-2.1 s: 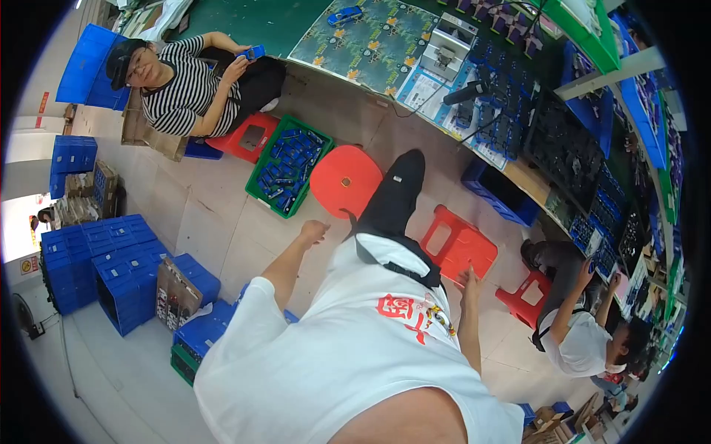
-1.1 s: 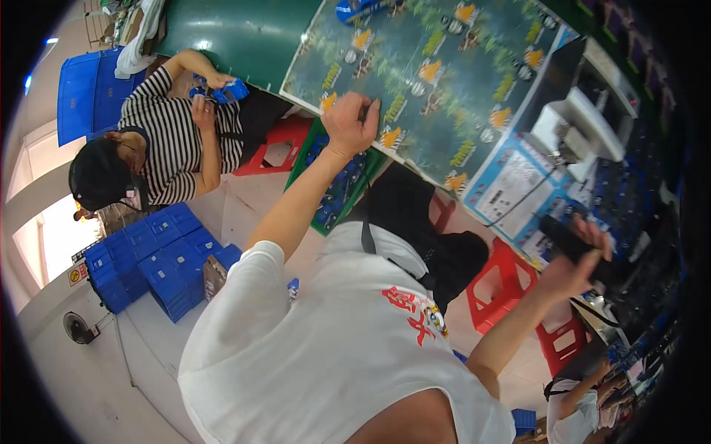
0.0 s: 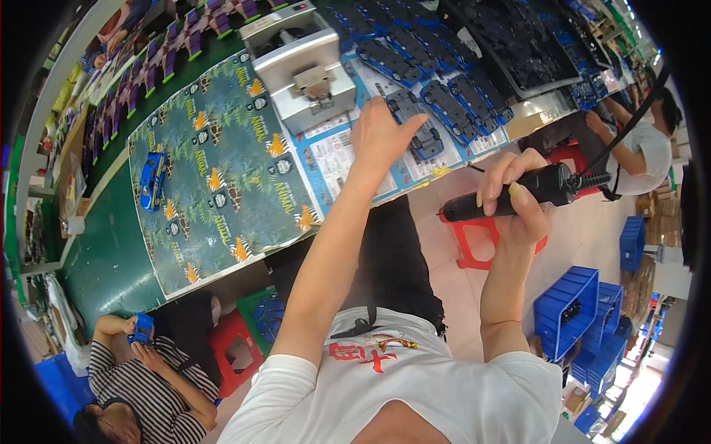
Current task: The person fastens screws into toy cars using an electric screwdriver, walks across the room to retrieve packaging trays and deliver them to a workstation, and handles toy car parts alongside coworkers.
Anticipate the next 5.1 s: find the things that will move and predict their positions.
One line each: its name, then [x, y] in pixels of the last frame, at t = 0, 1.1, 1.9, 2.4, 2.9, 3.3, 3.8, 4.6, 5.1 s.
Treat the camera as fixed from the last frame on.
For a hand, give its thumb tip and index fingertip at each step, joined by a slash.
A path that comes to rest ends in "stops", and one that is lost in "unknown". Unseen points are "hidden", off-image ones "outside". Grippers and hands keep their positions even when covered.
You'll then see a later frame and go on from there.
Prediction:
black electric screwdriver: [513, 193] [428, 111] [436, 121] [445, 121] [424, 45] [366, 32] [404, 99] [372, 136] [374, 136]
blue toy car: [414, 124] [268, 192] [270, 202] [272, 211] [286, 210] [290, 205] [294, 202] [293, 207] [294, 210]
left hand: [424, 118]/[386, 111] [264, 172]/[267, 164] [272, 186]/[278, 178] [300, 207]/[283, 187] [295, 190]/[296, 180] [299, 181]/[301, 173] [304, 180]/[302, 169] [305, 184]/[305, 173] [306, 186]/[306, 176]
right hand: [515, 194]/[514, 177] [376, 101]/[386, 97] [386, 108]/[397, 105] [389, 128]/[391, 111] [346, 24]/[354, 20] [267, 45]/[291, 60] [342, 80]/[329, 90] [253, 177]/[278, 161] [257, 182]/[280, 165]

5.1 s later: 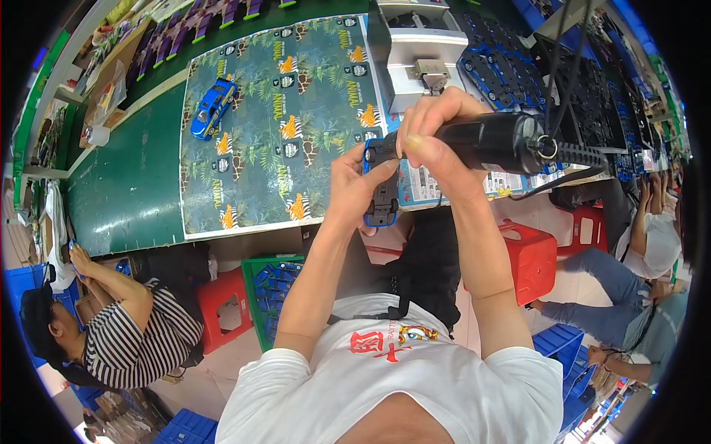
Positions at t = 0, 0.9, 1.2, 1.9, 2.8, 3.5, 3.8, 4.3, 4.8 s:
black electric screwdriver: [472, 142] [479, 38] [494, 144] [451, 165] [520, 196] [509, 146] [503, 142] [548, 220] [581, 240]
blue toy car: [381, 183] [351, 155] [342, 159] [331, 162] [350, 166] [255, 178] [136, 187] [71, 268] [71, 268]
left hand: [395, 165]/[395, 155] [362, 158]/[346, 128] [364, 155]/[349, 125] [368, 156]/[357, 127] [349, 153]/[354, 130] [302, 209]/[295, 146] [210, 221]/[167, 189] [441, 183]/[441, 167] [378, 92]/[371, 84]
right hand: [409, 142]/[428, 135] [443, 21]/[450, 38] [499, 125]/[478, 126] [382, 190]/[403, 180] [524, 223]/[501, 177] [491, 129]/[496, 127] [490, 125]/[493, 124] [532, 223]/[533, 206] [570, 246]/[567, 226]

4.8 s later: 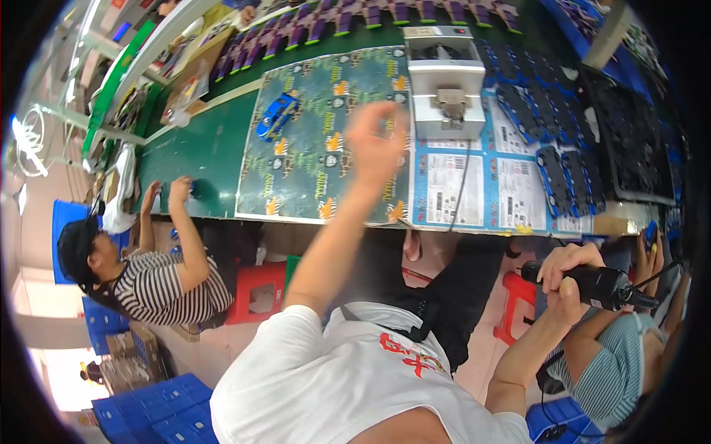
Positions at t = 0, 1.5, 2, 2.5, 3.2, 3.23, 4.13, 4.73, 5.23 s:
black electric screwdriver: [580, 282] [531, 175] stops
blue toy car: [278, 115] [295, 167] [293, 166] [295, 166] [346, 160] [346, 160] [352, 157] [266, 155] [272, 160]
left hand: [401, 118]/[394, 110] [267, 160]/[302, 146] [269, 161]/[299, 146] [270, 160]/[300, 146] [349, 183]/[336, 135] [350, 184]/[336, 134] [345, 173]/[343, 138] [251, 181]/[231, 153] [253, 159]/[276, 149]
right hand: [563, 286]/[569, 264] [519, 148]/[521, 152] [520, 148]/[522, 151] [521, 150]/[522, 153] [518, 149]/[522, 152] [519, 150]/[523, 153] [518, 149]/[521, 154] [518, 149]/[524, 152] [524, 152]/[529, 155]

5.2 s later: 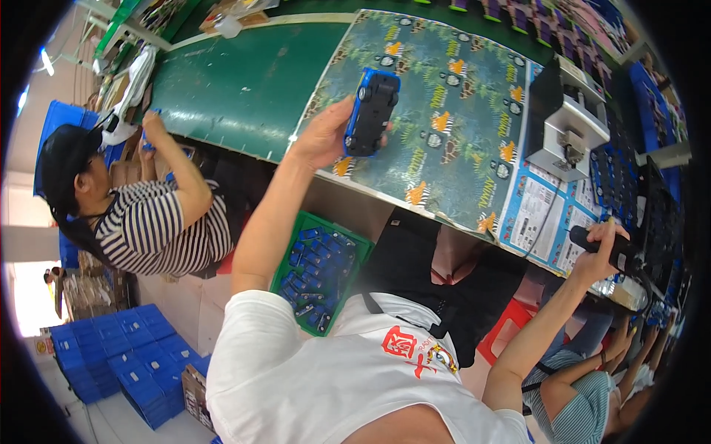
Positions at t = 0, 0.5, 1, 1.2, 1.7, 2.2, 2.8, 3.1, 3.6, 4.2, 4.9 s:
black electric screwdriver: [603, 246] [607, 245] [604, 231] [604, 231] [602, 242] [602, 235] [613, 219] [622, 214] [621, 237] [608, 362] [620, 245]
blue toy car: [371, 112] [357, 130] [355, 128] [357, 130] [363, 133] [293, 229] [344, 286] [339, 286] hidden hidden hidden
blue toy car: hidden hidden hidden hidden hidden hidden hidden hidden hidden [587, 237] [498, 204]
left hand: [354, 102]/[382, 101] [327, 102]/[374, 118] [323, 107]/[366, 111] [322, 106]/[368, 113] [331, 108]/[377, 118] [276, 217]/[305, 218] [355, 288]/[348, 288] [352, 293]/[339, 289] [337, 286]/[331, 281] [597, 234]/[581, 201] [508, 172]/[514, 181]
right hand: [607, 223]/[608, 226] [606, 221]/[608, 222] [598, 215]/[605, 207] [599, 216]/[607, 206] [605, 217]/[606, 214] [624, 227]/[618, 218] [631, 189]/[627, 190] [638, 187]/[630, 183] [640, 228]/[633, 206] [600, 356]/[607, 333] [617, 216]/[621, 216]

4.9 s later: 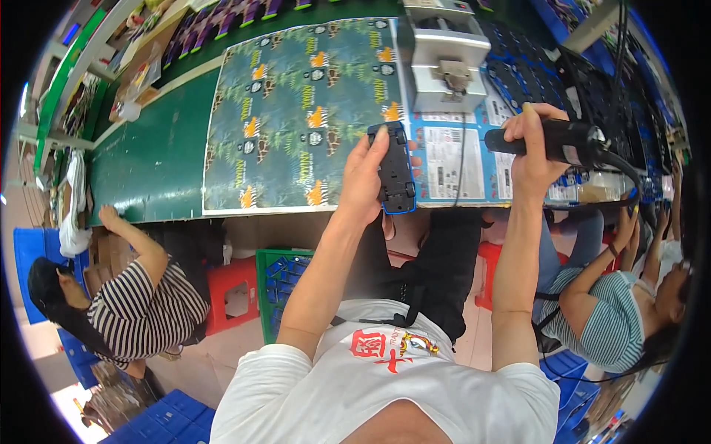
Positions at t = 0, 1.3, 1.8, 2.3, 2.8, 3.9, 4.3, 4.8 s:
black electric screwdriver: [547, 141] [488, 32] [479, 102] [449, 109] [457, 106] [500, 44] [480, 140] [437, 145]
blue toy car: [392, 168] [379, 170] [382, 170] [383, 172] [380, 172] [357, 151] [363, 150] [365, 152]
left hand: [384, 132]/[401, 137] [393, 152]/[393, 141] [394, 153]/[394, 141] [397, 158]/[397, 144] [392, 152]/[392, 141] [367, 158]/[357, 124] [372, 154]/[361, 121] [375, 153]/[366, 124]
right hand: [526, 113]/[532, 110] [454, 5]/[465, 29] [487, 82]/[465, 81] [397, 108]/[411, 109] [383, 113]/[394, 110] [467, 13]/[472, 28] [516, 125]/[478, 118] [387, 158]/[403, 153]

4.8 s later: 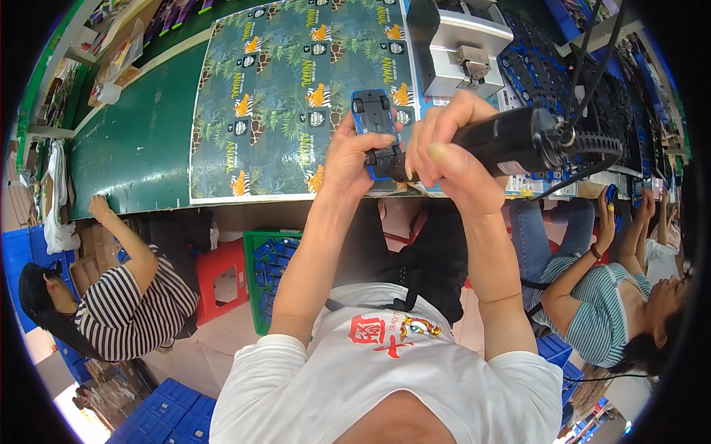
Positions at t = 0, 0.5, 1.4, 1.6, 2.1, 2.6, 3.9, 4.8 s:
black electric screwdriver: [489, 145] [485, 159] [538, 163] [541, 159] [533, 146] [542, 133] stops
blue toy car: [377, 134] [357, 117] [325, 90] [219, 103] [211, 94] [288, 62] [252, 125] [318, 301]
right hand: [432, 153]/[442, 146] [425, 186]/[435, 156] [551, 167]/[543, 148] [545, 153]/[541, 142] [534, 120]/[539, 112] [509, 157]/[547, 144] [356, 44]/[349, 51] [344, 65]/[343, 67]

